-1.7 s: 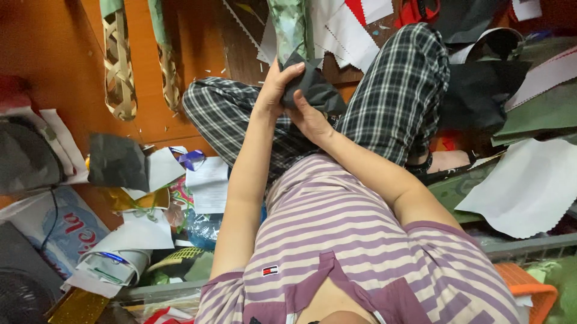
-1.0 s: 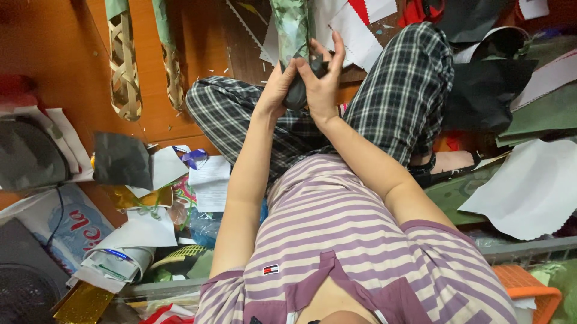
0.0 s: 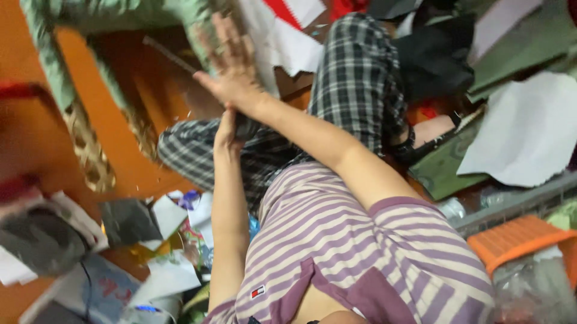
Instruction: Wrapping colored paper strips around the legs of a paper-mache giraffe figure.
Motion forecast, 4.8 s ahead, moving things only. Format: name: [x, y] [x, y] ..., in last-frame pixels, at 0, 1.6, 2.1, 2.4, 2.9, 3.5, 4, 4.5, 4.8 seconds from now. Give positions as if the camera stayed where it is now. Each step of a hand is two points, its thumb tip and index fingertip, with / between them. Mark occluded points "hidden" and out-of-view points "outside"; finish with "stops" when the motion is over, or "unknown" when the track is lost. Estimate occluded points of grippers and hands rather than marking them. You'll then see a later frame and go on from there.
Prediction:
bamboo giraffe figure covered in green paper: [126, 14] outside outside outside outside [147, 10] [153, 6] outside outside
black paper sheet: [245, 128] [253, 108] [256, 107] [258, 105] [256, 107] [252, 108] [249, 105] [253, 112] [254, 108]
long red paper strip with white back: hidden outside outside [457, 23] [423, 86] [364, 97] [306, 83] outside outside
long white paper strip with red underside: hidden outside [502, 10] [493, 56] [476, 143] [413, 126] [345, 90] stops
left hand: [233, 102]/[250, 100] [235, 92]/[252, 78] [239, 82]/[259, 84] [242, 80]/[263, 82] [239, 83]/[261, 88] [235, 86]/[256, 90] [237, 81]/[257, 87] [241, 93]/[257, 94] [243, 93]/[259, 94]
right hand: [195, 70]/[200, 27] outside unknown

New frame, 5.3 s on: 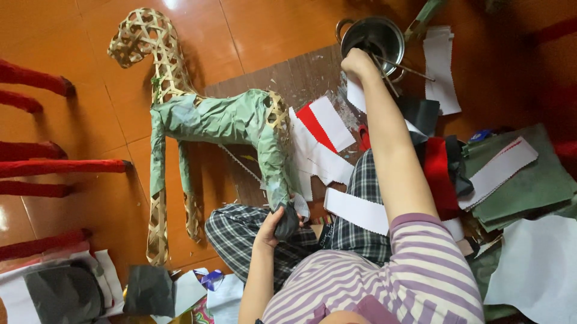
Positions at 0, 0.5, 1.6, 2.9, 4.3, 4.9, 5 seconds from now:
bamboo giraffe figure covered in green paper: [216, 119] [214, 124] [271, 169] [281, 170] stops
black paper sheet: [287, 221] [289, 219] [281, 229] [293, 225] hidden [300, 222] [301, 222]
long red paper strip with white back: [424, 153] [359, 111] [311, 196] [337, 183] [327, 184] [309, 179] [309, 176]
left hand: [282, 208]/[291, 204] [283, 204]/[293, 199] [247, 221]/[273, 218] [286, 208]/[274, 200] [297, 213]/[291, 200] [293, 218]/[280, 197] [295, 219]/[270, 197]
right hand: [350, 68]/[350, 62] [353, 73]/[347, 71] [279, 219]/[267, 213] [305, 205]/[313, 201] [299, 205]/[303, 185] [287, 201]/[284, 199] [287, 201]/[283, 200]

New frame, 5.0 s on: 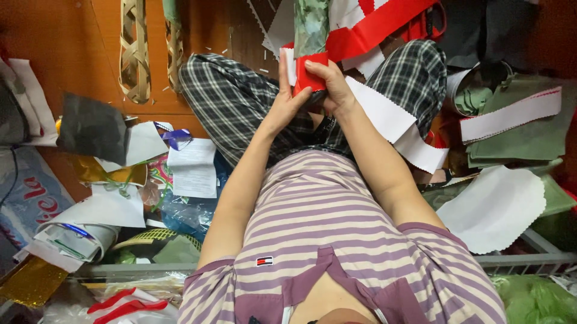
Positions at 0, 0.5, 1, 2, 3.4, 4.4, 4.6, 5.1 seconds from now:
bamboo giraffe figure covered in green paper: [312, 22] [311, 17] [312, 9] [310, 3] [316, 1] outside stops
black paper sheet: [316, 99] [308, 100] [308, 99] [309, 100] [312, 100] [301, 97] stops
long red paper strip with white back: [352, 40] [269, 50] [276, 59] [342, 54] [320, 58] [328, 40] [328, 41] [321, 47]
left hand: [311, 92]/[288, 54] [222, 3]/outside [264, 60]/[291, 50] [324, 72]/[301, 37] [310, 74]/[278, 37] [317, 48]/[287, 27] [321, 55]/[307, 34] [315, 58]/[303, 37]
right hand: [311, 66]/[305, 63] [308, 66]/[306, 55] [303, 61]/[312, 59] [336, 61]/[334, 86] [308, 38]/[296, 44] [330, 37]/[329, 33] [328, 38]/[327, 34] [295, 32]/[306, 31]

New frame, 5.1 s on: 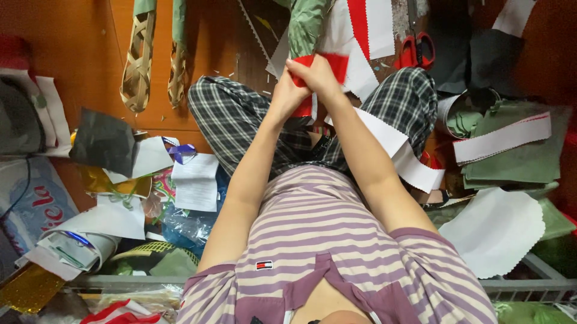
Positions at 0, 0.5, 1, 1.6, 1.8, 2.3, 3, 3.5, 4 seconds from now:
bamboo giraffe figure covered in green paper: [308, 22] [307, 16] outside outside outside outside outside outside outside
long red paper strip with white back: [316, 76] [297, 85] [308, 55] [314, 55] [310, 56] [303, 75] [299, 74] [300, 77] [302, 79]
left hand: [310, 86]/[300, 68] [288, 57]/[245, 30] [344, 36]/[358, 4] [316, 57]/[301, 37] [316, 60]/[301, 40] [317, 58]/[285, 29] [319, 56]/[287, 23] [322, 53]/[289, 22] [324, 51]/[289, 23]
right hand: [292, 64]/[303, 63] [293, 63]/[290, 62] [311, 52]/[338, 51] [342, 43]/[340, 60] [356, 48]/[350, 49] [324, 28]/[309, 27] [318, 28]/[301, 29] [319, 28]/[307, 25] [319, 26]/[307, 19]

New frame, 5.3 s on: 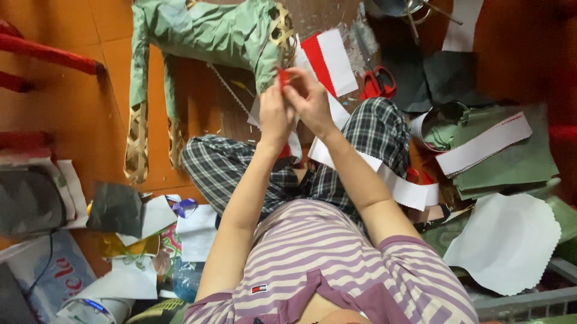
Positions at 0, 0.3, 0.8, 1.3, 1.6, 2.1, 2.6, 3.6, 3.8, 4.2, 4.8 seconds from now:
bamboo giraffe figure covered in green paper: [212, 31] [220, 46] [220, 46] [220, 46] [220, 46] [220, 46] [220, 46] [229, 53] stops
long red paper strip with white back: [284, 112] [282, 121] [280, 122] [278, 124] [277, 124] [278, 126] [277, 129] [289, 110] [287, 109] [284, 124] [284, 123]
wooden glue sticks: [431, 13] [431, 13] [398, 10] [262, 137] [260, 131] [335, 67] hidden hidden hidden hidden hidden
left hand: [296, 111]/[282, 75] [274, 92]/[276, 70] [270, 81]/[276, 81] [268, 104]/[262, 76] [269, 106]/[257, 69] [270, 115]/[270, 72] [272, 82]/[290, 64] [288, 100]/[277, 95] [294, 104]/[276, 95] [291, 105]/[261, 88] [294, 113]/[260, 86]
right hand: [291, 82]/[296, 62] [382, 22]/[400, 6] [404, 40]/[400, 39] [326, 137]/[309, 117] [324, 130]/[310, 109] [357, 78]/[358, 47] [362, 63]/[358, 60] [308, 101]/[309, 106] [307, 102]/[310, 106] [289, 94]/[297, 100] [278, 77]/[272, 80]

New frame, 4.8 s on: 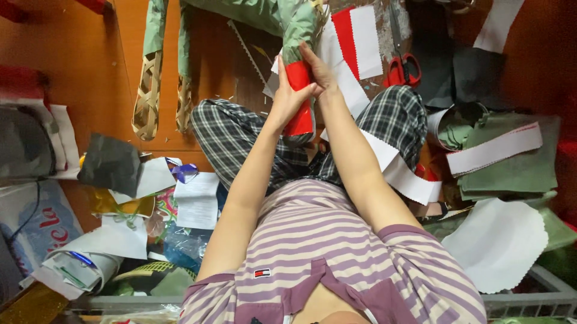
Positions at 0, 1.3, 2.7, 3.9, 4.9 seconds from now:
bamboo giraffe figure covered in green paper: [248, 11] [252, 14] [273, 8] [242, 31] [261, 46]
black paper sheet: [298, 139] [299, 140] [342, 79] [409, 39] [409, 39]
long red paper strip with white back: [299, 99] [299, 96] [345, 42] [403, 12] [403, 12]
black paper sheet: [478, 76] [478, 76] [478, 76] [383, 79] [288, 102]
left hand: [313, 88]/[279, 54] [283, 68]/[282, 59] [166, 68]/[169, 53] [280, 118]/[280, 113] [256, 105]/[275, 106]
right hand: [300, 46]/[291, 49] [302, 106]/[304, 87] [349, 70]/[355, 48] [364, 113]/[366, 109] [278, 151]/[276, 129]

